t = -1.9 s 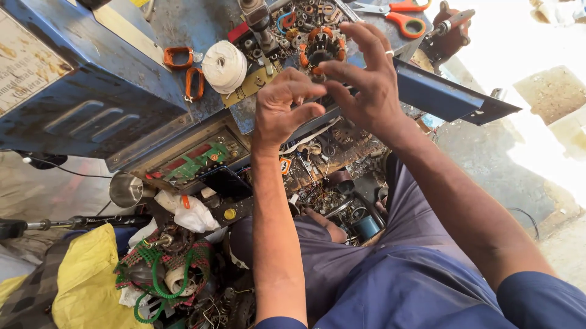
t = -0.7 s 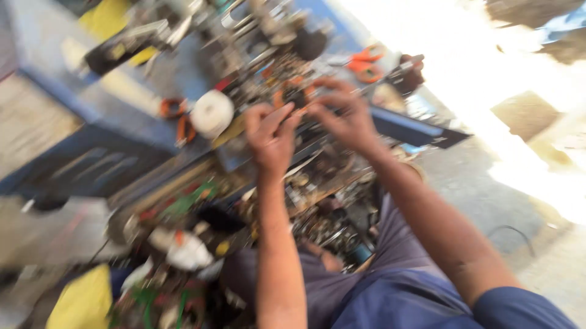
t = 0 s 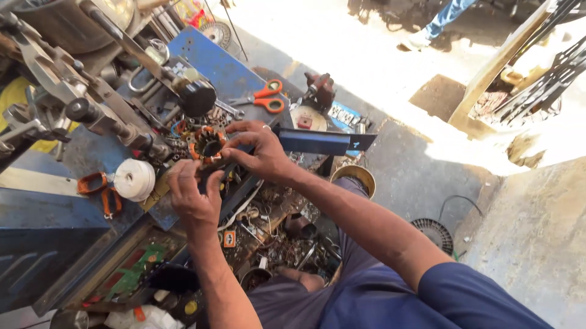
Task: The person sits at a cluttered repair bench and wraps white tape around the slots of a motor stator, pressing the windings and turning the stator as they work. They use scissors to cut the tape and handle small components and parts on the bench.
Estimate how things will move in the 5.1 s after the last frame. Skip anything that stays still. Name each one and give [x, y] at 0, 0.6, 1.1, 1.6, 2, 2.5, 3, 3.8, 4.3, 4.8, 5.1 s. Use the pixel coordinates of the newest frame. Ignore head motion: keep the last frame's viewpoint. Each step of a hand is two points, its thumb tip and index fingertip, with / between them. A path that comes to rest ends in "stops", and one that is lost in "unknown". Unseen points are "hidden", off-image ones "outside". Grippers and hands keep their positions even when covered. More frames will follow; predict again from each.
left hand: [215, 169]/[200, 166] [172, 186]/[167, 180] [206, 178]/[195, 173] [188, 191]/[182, 189] [203, 188]/[194, 179] [212, 181]/[200, 173] [206, 171]/[201, 166] [181, 244]/[165, 237] [228, 182]/[207, 163] [235, 169]/[221, 151] [229, 167]/[213, 136]
right hand: [228, 156]/[227, 152] [224, 161]/[224, 155] [230, 163]/[229, 156] [225, 169]/[222, 157] [217, 171]/[223, 168] [216, 168]/[220, 166] [216, 164]/[216, 159] [281, 191]/[277, 177] [355, 236]/[350, 230] [348, 246]/[344, 238] [360, 239]/[355, 231]

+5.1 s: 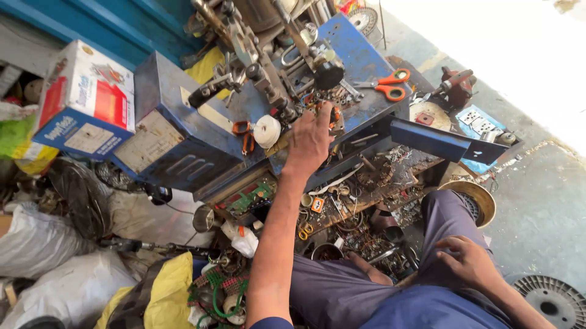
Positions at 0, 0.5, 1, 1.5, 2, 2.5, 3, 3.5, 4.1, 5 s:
left hand: [332, 133]/[328, 102] [329, 118]/[310, 100] [279, 148]/[276, 142] [308, 146]/[293, 132] [297, 181]/[294, 174] [296, 173]/[286, 165] [304, 150]/[300, 145] [281, 171]/[278, 167] [281, 187]/[276, 182] [312, 128]/[308, 122]
right hand: [440, 254]/[437, 245] [409, 236]/[406, 226] [343, 170]/[340, 161] [317, 136]/[318, 130] [349, 167]/[349, 151] [318, 141]/[308, 134] [326, 148]/[324, 143] [343, 131]/[342, 130] [341, 159]/[343, 162] [396, 237]/[397, 231]

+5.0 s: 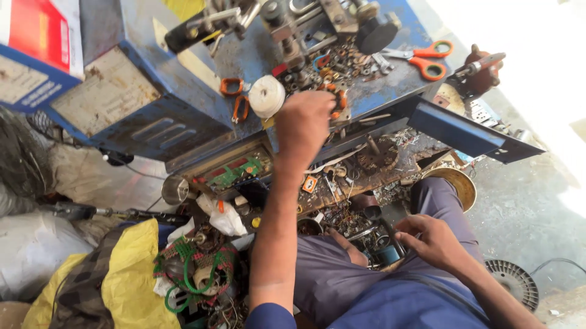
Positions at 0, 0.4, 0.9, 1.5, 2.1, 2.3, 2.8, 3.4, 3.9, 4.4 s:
motor stator with copper windings: [337, 104] [337, 104] [337, 104] [337, 104] [324, 98] [325, 109] [358, 215] [362, 217] [327, 116] [321, 103]
left hand: [333, 105]/[330, 96] [273, 130]/[274, 123] [301, 98]/[300, 85] [303, 109]/[302, 104] [284, 150]/[276, 133] [284, 158]/[275, 141] [332, 252]/[310, 210] [315, 255]/[303, 247] [318, 108]/[308, 89] [305, 90]/[305, 88]
right hand: [400, 236]/[399, 229] [401, 226]/[401, 218] [405, 227]/[406, 219] [404, 220]/[405, 209] [325, 132]/[329, 51] [328, 142]/[330, 65] [384, 246]/[347, 151] [383, 241]/[343, 163] [333, 149]/[320, 72] [327, 133]/[328, 59]

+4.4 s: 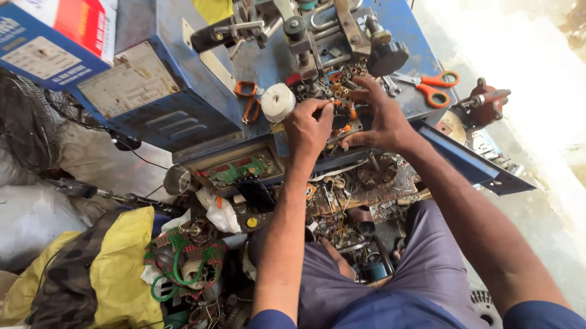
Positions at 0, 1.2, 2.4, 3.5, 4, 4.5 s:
left hand: [330, 105]/[329, 102] [326, 115]/[322, 126] [374, 130]/[317, 95] [356, 154]/[345, 105] [332, 138]/[327, 127] [314, 196]/[311, 195]
right hand: [345, 148]/[356, 79] [356, 105]/[361, 108] [359, 84]/[355, 84] [370, 133]/[381, 115] [354, 141]/[374, 122] [368, 130]/[369, 127]

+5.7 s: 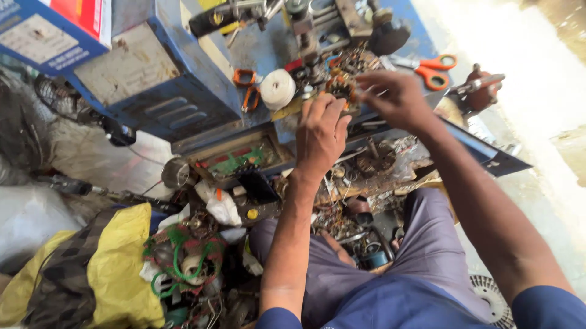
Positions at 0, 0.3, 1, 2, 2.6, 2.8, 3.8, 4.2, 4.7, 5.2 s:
left hand: [348, 117]/[343, 99] [351, 115]/[346, 100] [377, 134]/[374, 134] [342, 196]/[340, 192] [332, 135]/[330, 131] [326, 120]/[323, 114] [321, 104]/[318, 90] [338, 74]/[337, 80] [349, 66]/[347, 69] [343, 149]/[333, 142]
right hand: [362, 96]/[359, 79] [356, 87]/[347, 82] [366, 73]/[362, 71] [340, 150]/[334, 153] [357, 132]/[373, 119] [361, 96]/[365, 83] [363, 88]/[360, 88] [363, 97]/[360, 95] [350, 81]/[350, 80] [393, 110]/[389, 102]

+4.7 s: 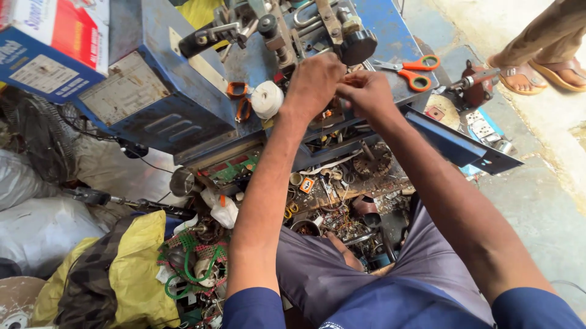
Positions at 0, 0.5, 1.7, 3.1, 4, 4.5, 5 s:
motor stator with copper windings: [334, 109] [334, 109] [334, 109] [334, 109] [334, 109] [334, 109] [340, 138]
left hand: [333, 73]/[331, 76] [331, 153]/[321, 146] [293, 111]/[296, 92] [297, 145]/[293, 140] [284, 201]/[277, 194] [300, 121]/[297, 122] [299, 149]/[300, 140]
right hand: [336, 87]/[337, 86] [377, 113]/[375, 105] [430, 229]/[428, 227] [420, 235]/[419, 233] [312, 168]/[308, 166] [334, 138]/[339, 73] [336, 166]/[346, 103]

